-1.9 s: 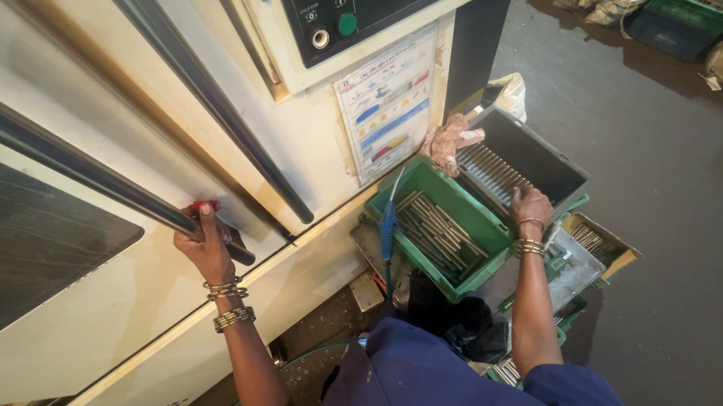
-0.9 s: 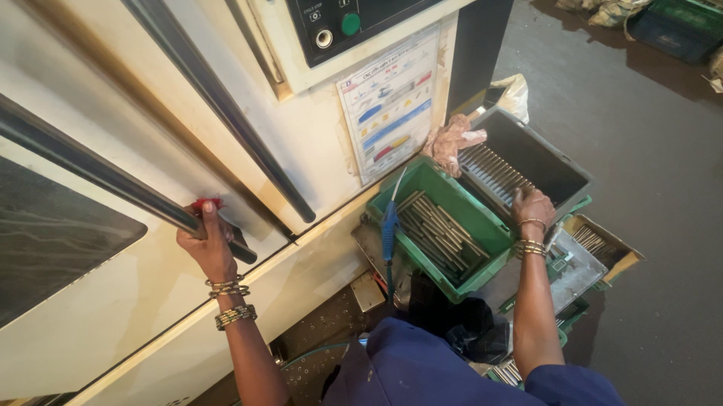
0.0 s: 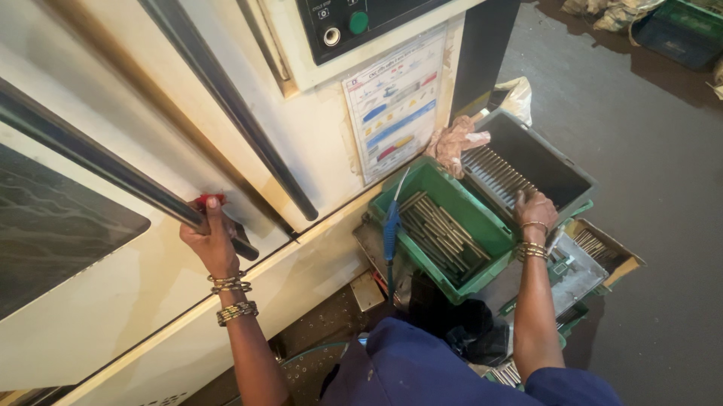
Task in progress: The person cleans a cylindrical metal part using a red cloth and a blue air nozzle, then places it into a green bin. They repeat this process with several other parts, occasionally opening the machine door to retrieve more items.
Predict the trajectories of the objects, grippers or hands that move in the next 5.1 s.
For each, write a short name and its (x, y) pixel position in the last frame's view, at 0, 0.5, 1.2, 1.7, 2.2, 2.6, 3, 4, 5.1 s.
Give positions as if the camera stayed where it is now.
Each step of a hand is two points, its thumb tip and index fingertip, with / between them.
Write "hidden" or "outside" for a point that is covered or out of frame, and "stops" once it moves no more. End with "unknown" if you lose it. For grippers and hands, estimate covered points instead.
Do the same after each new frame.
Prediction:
left hand: (211, 198)/(216, 202) (214, 196)/(217, 199) (215, 196)/(221, 200) (214, 196)/(218, 200) (213, 197)/(220, 202) (212, 198)/(220, 203) (212, 199)/(217, 203) (215, 201)/(222, 203) (230, 196)/(239, 198)
right hand: (518, 191)/(526, 193) (520, 193)/(527, 195) (521, 192)/(528, 193) (520, 191)/(528, 193) (520, 191)/(526, 192) (519, 191)/(525, 192) (519, 191)/(525, 191) (478, 212)/(480, 209) (446, 236)/(450, 239)

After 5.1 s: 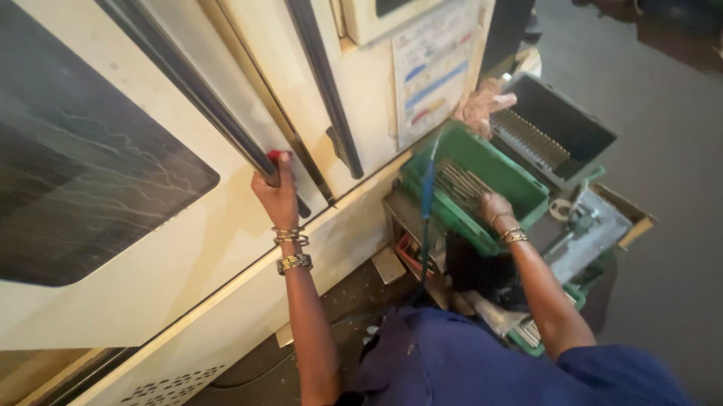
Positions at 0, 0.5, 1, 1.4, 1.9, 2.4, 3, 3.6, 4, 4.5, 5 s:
cream sliding machine door with window and bar handle: (164, 149) (164, 149) (164, 149) (164, 149) (164, 149) (164, 149) (164, 149) (164, 149) (165, 147) (123, 177) (57, 207)
cylindrical metal rod: hidden (467, 199) (499, 157) (494, 160) (461, 203) (481, 198) (476, 206) (483, 205) (483, 207) (487, 212) (491, 219)
left hand: (284, 155)/(290, 158) (282, 155)/(284, 159) (286, 151)/(288, 157) (284, 150)/(286, 154) (283, 145)/(287, 150) (289, 150)/(292, 155) (289, 150)/(291, 156) (291, 153)/(291, 157) (288, 146)/(291, 149) (250, 176)/(250, 179) (152, 184)/(148, 187)
right hand: (476, 201)/(480, 204) (459, 200)/(465, 201) (489, 160)/(492, 159) (501, 151)/(490, 154) (457, 205)/(458, 194) (473, 203)/(475, 202) (469, 204)/(474, 203) (474, 199)/(481, 199) (475, 201)/(484, 205) (479, 203)/(488, 207) (482, 212)/(483, 206)

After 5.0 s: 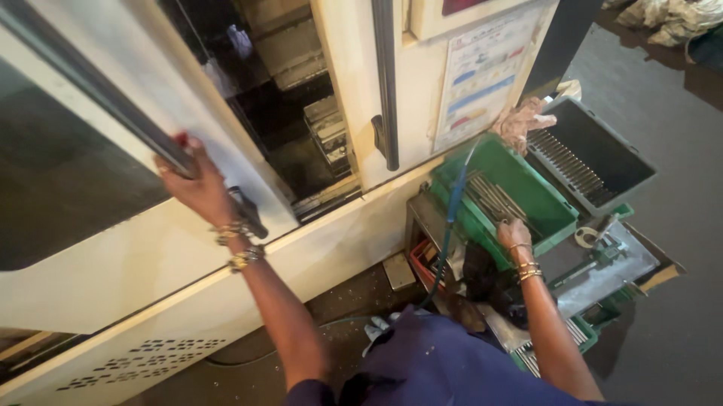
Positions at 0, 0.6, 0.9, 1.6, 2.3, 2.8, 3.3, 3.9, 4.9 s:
cream sliding machine door with window and bar handle: (102, 152) (27, 223) outside outside outside outside outside outside outside
cylindrical metal rod: hidden hidden hidden (173, 67) (188, 60) (180, 63) (187, 56) (200, 49) (205, 54)
left hand: (193, 141)/(188, 144) (110, 190)/(115, 190) (89, 194)/(100, 203) (72, 211)/(87, 227) (57, 227)/(69, 241) (59, 221)/(81, 237) (59, 213)/(75, 230) (46, 223)/(58, 236) (51, 225)/(56, 237)
right hand: (499, 217)/(500, 211) (488, 205)/(497, 198) (304, 203)/(299, 195) (191, 76)/(194, 84) (198, 75)/(201, 81) (200, 70)/(205, 74) (202, 67)/(202, 67) (217, 60)/(217, 61) (223, 65)/(225, 68)

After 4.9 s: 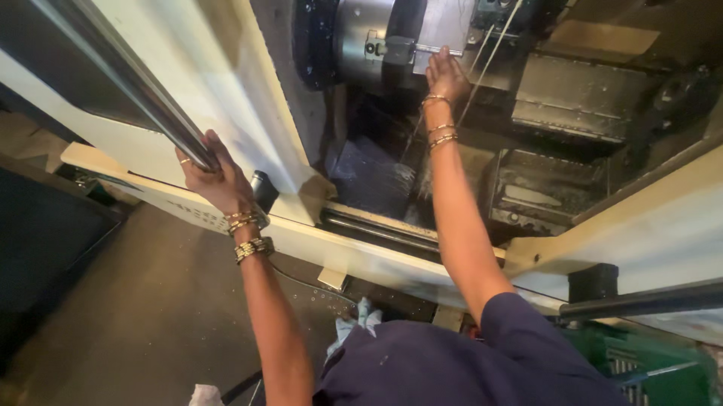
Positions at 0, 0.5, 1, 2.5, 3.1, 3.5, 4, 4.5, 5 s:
cream sliding machine door with window and bar handle: (141, 96) (180, 101) (224, 110) (336, 79) (407, 101) (390, 97) stops
cylindrical metal rod: (438, 50) (461, 57) (461, 57) hidden hidden hidden hidden hidden hidden
left hand: (208, 130)/(206, 139) (228, 138)/(223, 143) (228, 100)/(227, 111) (413, 168)/(413, 176) (476, 187)/(471, 198) (470, 186)/(465, 199) (454, 192)/(450, 194) (468, 187)/(464, 189) (478, 188)/(472, 189)
right hand: (447, 49)/(446, 50) (443, 72)/(449, 71) (564, 268)/(564, 276) (595, 337)/(603, 365) (593, 405)/outside (570, 402)/(577, 399) (580, 397)/(578, 405) (592, 386)/(578, 404) (585, 381)/(576, 403)

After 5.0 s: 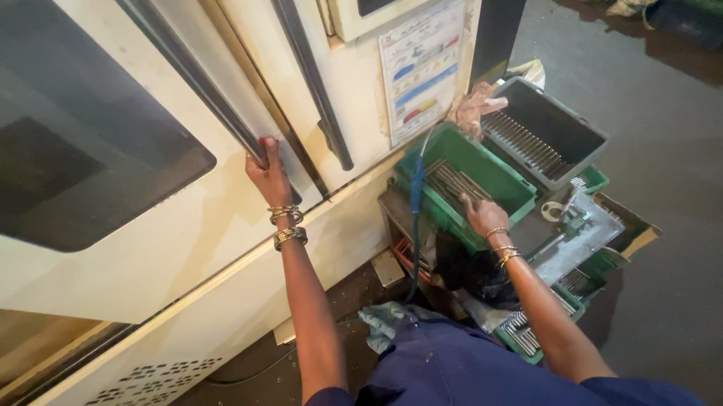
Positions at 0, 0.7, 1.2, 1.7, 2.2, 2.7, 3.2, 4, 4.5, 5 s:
right hand: (463, 196)/(477, 214) (458, 200)/(476, 208) (456, 207)/(474, 211) (458, 210)/(471, 206) (459, 210)/(476, 205) (460, 209)/(477, 204) stops

